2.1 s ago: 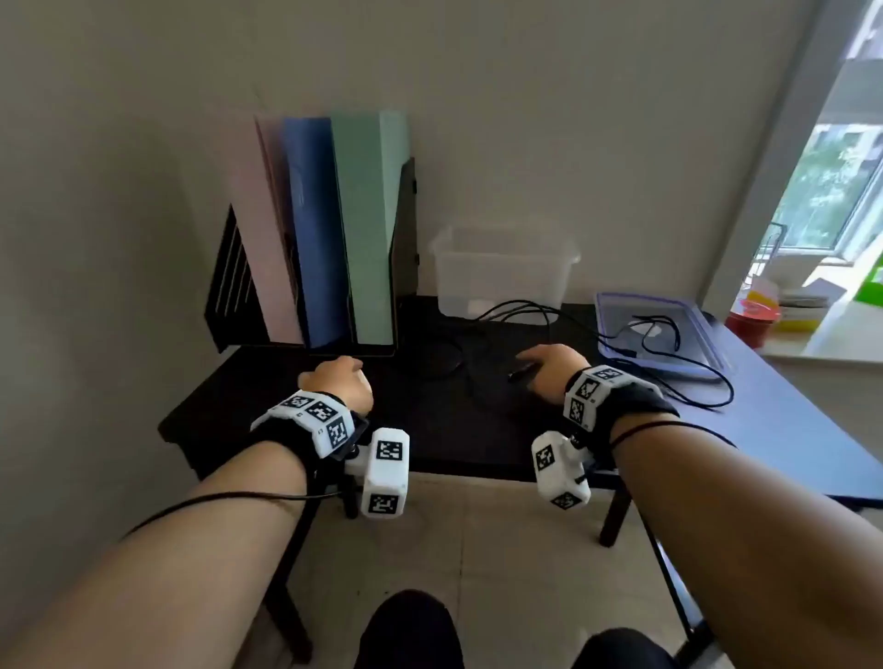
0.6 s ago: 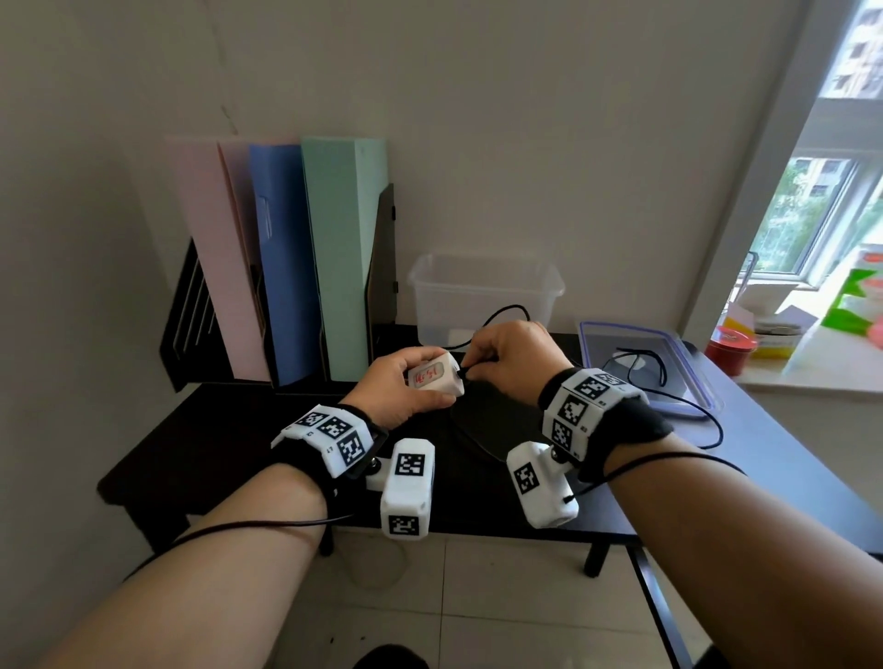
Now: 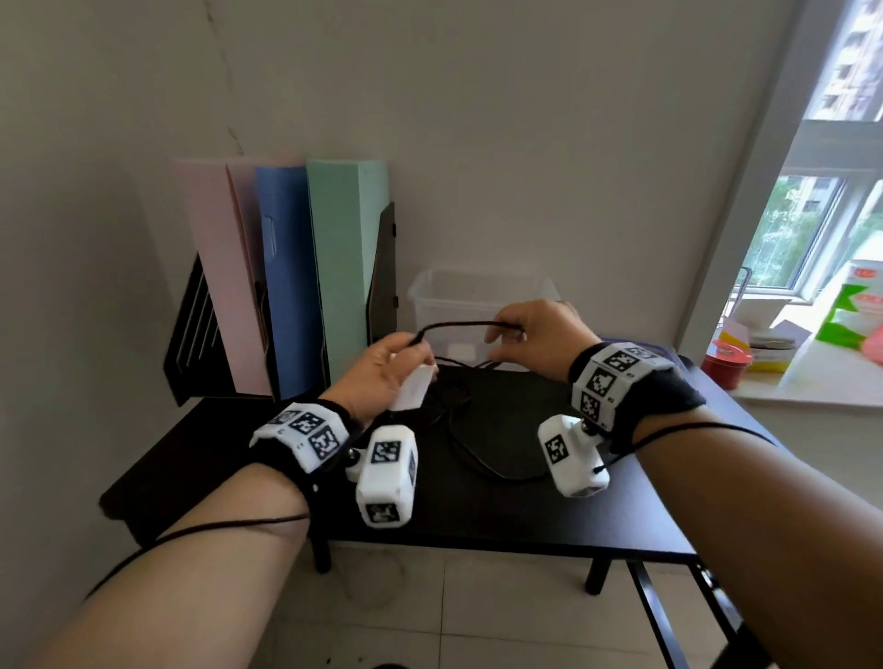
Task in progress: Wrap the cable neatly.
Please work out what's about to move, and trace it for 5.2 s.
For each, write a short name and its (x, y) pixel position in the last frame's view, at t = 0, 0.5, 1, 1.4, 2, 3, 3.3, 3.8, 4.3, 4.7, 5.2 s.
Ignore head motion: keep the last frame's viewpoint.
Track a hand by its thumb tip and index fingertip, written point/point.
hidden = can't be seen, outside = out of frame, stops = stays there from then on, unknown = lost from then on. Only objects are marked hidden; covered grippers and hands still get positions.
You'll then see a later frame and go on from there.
white charger plug: (411, 388) (392, 368) (425, 401) (454, 431) (421, 408) (405, 369) (395, 384) (429, 403) (435, 395) (395, 354) (402, 371)
long black cable: (462, 372) (475, 317) (462, 287) (443, 238) (419, 245) (419, 274) (416, 298) (453, 306) (462, 301) (396, 271) (412, 277)
left hand: (432, 344)/(436, 362) (403, 314)/(415, 339) (446, 265)/(459, 269) (464, 278)/(467, 292) (382, 240)/(419, 244) (433, 278)/(449, 305) (417, 274)/(433, 300) (419, 270)/(434, 332) (418, 258)/(424, 296) (329, 234)/(344, 258) (365, 248)/(379, 270)
right hand: (485, 350)/(486, 342) (534, 260)/(522, 268) (486, 206)/(480, 193) (479, 189)/(470, 189) (398, 357)/(404, 379) (438, 348)/(439, 353) (442, 335)/(447, 316) (471, 263)/(478, 277) (483, 259)/(488, 277) (481, 359)/(485, 367) (499, 303)/(514, 340)

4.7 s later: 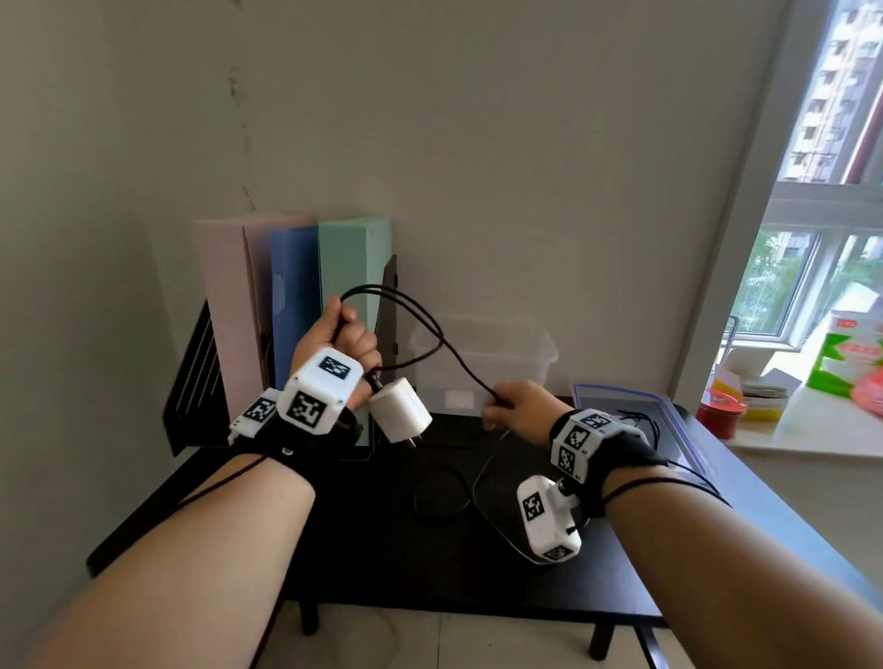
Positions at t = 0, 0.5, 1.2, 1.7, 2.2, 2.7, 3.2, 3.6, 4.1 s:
white charger plug: (399, 410) (405, 425) (421, 422) (412, 430) (404, 439) (396, 447) (398, 438) (429, 420) hidden
long black cable: (400, 327) (415, 332) (447, 317) (445, 372) (420, 355) (428, 361) (432, 352) (442, 345) (459, 336)
left hand: (338, 294)/(352, 316) (371, 306)/(385, 327) (459, 327)/(468, 355) (439, 344)/(431, 377) (383, 305)/(377, 350) (373, 308)/(379, 347) (383, 296)/(387, 339) (424, 309)/(433, 340) (472, 355)/(479, 365)
right hand: (481, 411)/(485, 420) (498, 357)/(514, 394) (452, 406)/(438, 400) (476, 389)/(485, 378) (543, 397)/(539, 389) (529, 451)/(529, 379) (497, 380)/(494, 409) (467, 407)/(473, 412) (463, 426)/(448, 405)

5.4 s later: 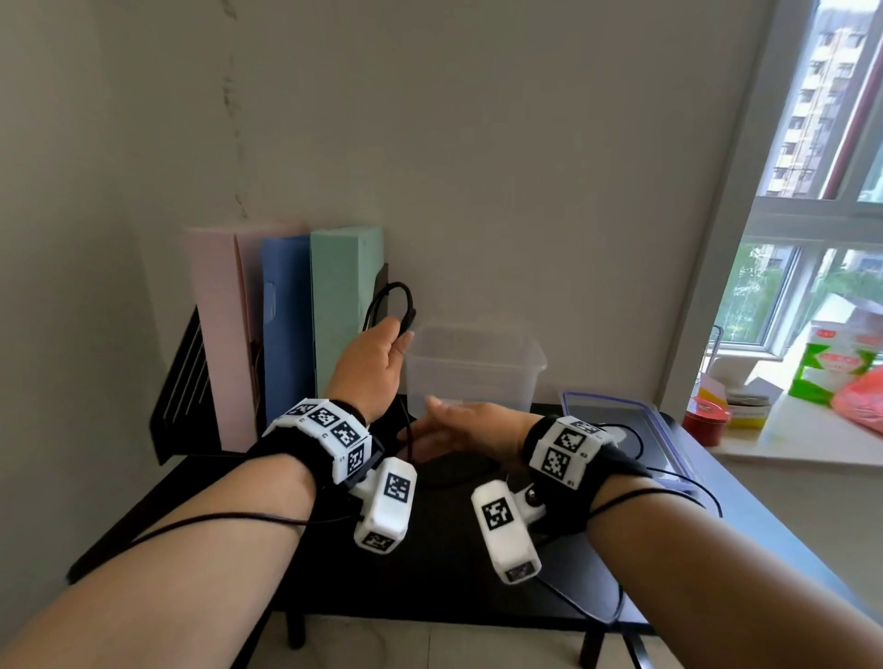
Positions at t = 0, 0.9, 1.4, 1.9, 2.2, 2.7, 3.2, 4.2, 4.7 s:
white charger plug: hidden (399, 439) (372, 467) (344, 446) (363, 484) (390, 431) (412, 441) (399, 465) (376, 436)
long black cable: (393, 317) (413, 349) (439, 376) (407, 372) (421, 381) (416, 341) (408, 362) (440, 371) (393, 351)
left hand: (408, 332)/(395, 350) (391, 331)/(398, 350) (437, 346)/(447, 367) (408, 340)/(403, 370) (391, 332)/(384, 365) (371, 294)/(388, 315) (393, 317)/(407, 326) (410, 314)/(400, 356) (352, 294)/(342, 334)
right hand: (422, 406)/(404, 440) (501, 370)/(451, 348) (444, 366)/(444, 356) (484, 448)/(499, 445) (502, 351)/(506, 353) (507, 387)/(511, 422) (466, 395)/(461, 398) (490, 386)/(505, 386) (528, 393)/(539, 418)

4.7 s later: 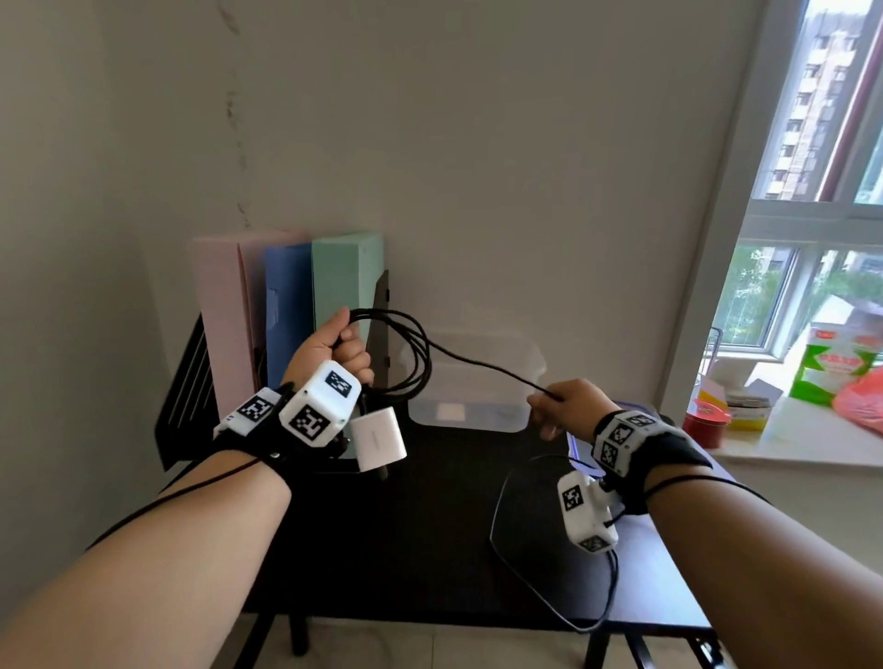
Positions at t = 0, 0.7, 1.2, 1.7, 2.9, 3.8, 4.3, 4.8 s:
white charger plug: (377, 439) (418, 446) (399, 451) hidden (435, 470) (431, 448) (428, 437) (410, 461)
long black cable: (393, 356) (429, 363) (436, 351) (471, 393) (466, 386) (426, 359) (439, 357) (467, 385)
left hand: (353, 300)/(343, 339) (408, 318)/(419, 341) (454, 348)/(449, 369) (453, 334)/(462, 386) (433, 329)/(443, 360) (419, 325)/(431, 339) (452, 339)/(463, 347) (472, 353)/(478, 372)
right hand: (527, 396)/(538, 420) (481, 413)/(491, 417) (439, 399)/(443, 391) (459, 359)/(450, 339) (483, 372)/(466, 350) (487, 390)/(485, 387) (447, 399)/(451, 387) (464, 386)/(482, 359)

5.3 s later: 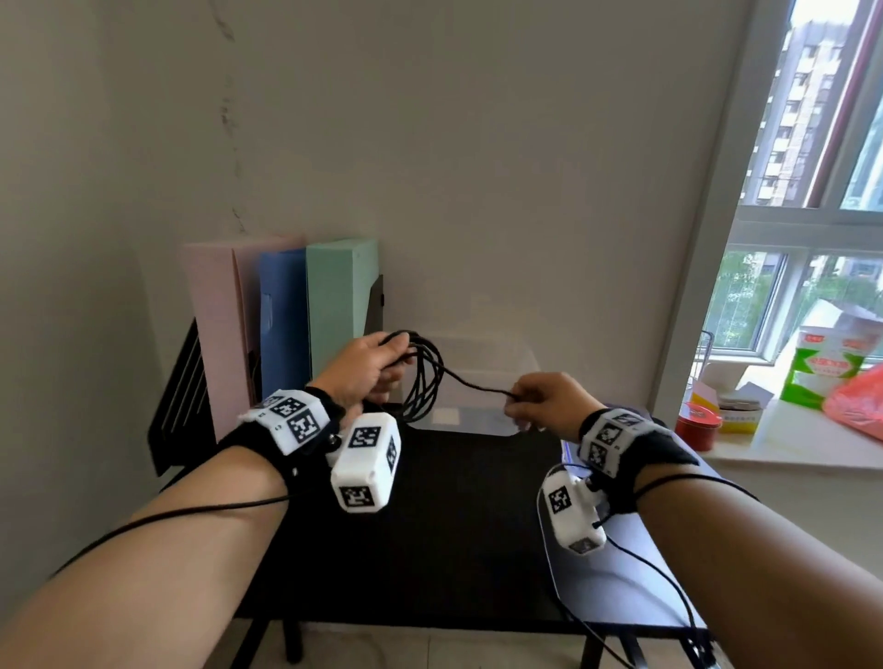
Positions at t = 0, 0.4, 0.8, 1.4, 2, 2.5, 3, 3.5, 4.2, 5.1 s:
white charger plug: (401, 466) (399, 467) (414, 443) hidden hidden (418, 449) (383, 469) (414, 460) (395, 440) (396, 460)
long black cable: (419, 375) (438, 383) (417, 360) (389, 336) (409, 351) (453, 384) (462, 405) (449, 373) (401, 359) (462, 396)
left hand: (407, 333)/(410, 359) (416, 334)/(406, 361) (395, 319)/(406, 324) (371, 299)/(384, 298) (411, 314)/(421, 316) (465, 346)/(475, 356) (479, 388)/(477, 389) (418, 316)/(425, 341) (372, 311)/(386, 326) (470, 349)/(478, 375)
right hand: (505, 411)/(508, 409) (514, 358)/(516, 370) (487, 407)/(467, 397) (476, 430)/(473, 422) (479, 392)/(483, 397) (466, 381)/(470, 355) (471, 399)/(454, 372) (500, 399)/(507, 413) (536, 381)/(544, 399) (463, 396)/(468, 349)

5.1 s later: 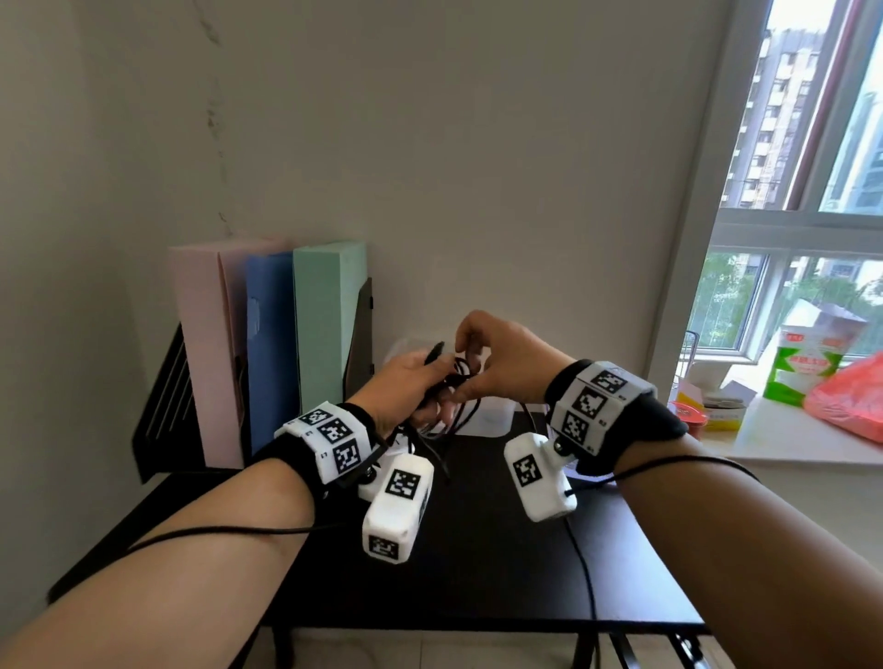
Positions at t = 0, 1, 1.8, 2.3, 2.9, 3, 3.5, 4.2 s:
white charger plug: (384, 462) (413, 475) (408, 466) (390, 436) (358, 435) (352, 435) (378, 453) (425, 469)
long black cable: (448, 397) (452, 402) (441, 381) (419, 352) (374, 354) (389, 363) (450, 393) (459, 400)
left hand: (456, 351)/(464, 376) (442, 358)/(450, 365) (430, 328)/(420, 348) (365, 293)/(352, 329) (354, 301)/(347, 327) (387, 315)/(373, 333) (454, 333)/(458, 362) (452, 375)/(452, 358)
right hand: (450, 398)/(455, 351) (452, 367)/(454, 378) (452, 372)/(453, 343) (500, 365)/(489, 391) (445, 434)/(447, 427) (419, 430)/(421, 421) (439, 348)/(441, 301) (446, 377)/(471, 372)

